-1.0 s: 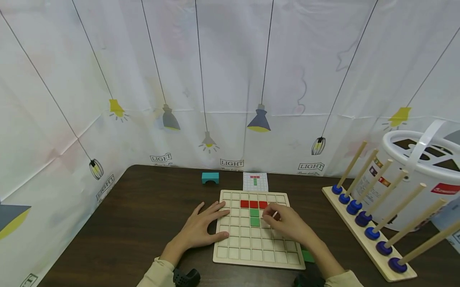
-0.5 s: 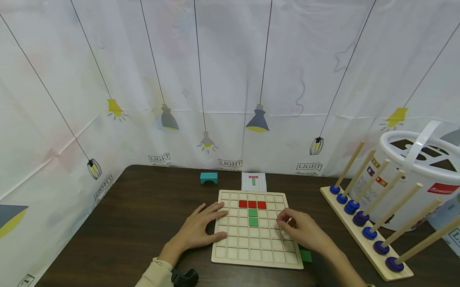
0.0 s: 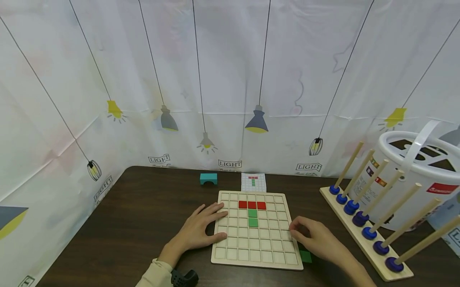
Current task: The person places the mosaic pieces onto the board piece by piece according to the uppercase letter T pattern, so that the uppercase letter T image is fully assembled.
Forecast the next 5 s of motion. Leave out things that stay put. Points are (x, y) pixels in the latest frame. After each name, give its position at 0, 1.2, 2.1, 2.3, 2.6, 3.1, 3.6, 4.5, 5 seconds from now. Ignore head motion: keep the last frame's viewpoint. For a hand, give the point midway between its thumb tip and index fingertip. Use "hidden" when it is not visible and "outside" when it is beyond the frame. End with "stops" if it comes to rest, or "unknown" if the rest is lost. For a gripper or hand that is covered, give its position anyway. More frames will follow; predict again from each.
green square mosaic tile: (305, 257) (305, 254) (304, 248) (302, 244) (297, 240) (284, 234) (274, 231) (255, 231) (254, 231)
right hand: (295, 228) (305, 250) (306, 239) (304, 236) (299, 232) (287, 225) (279, 223) (263, 225) (262, 225)

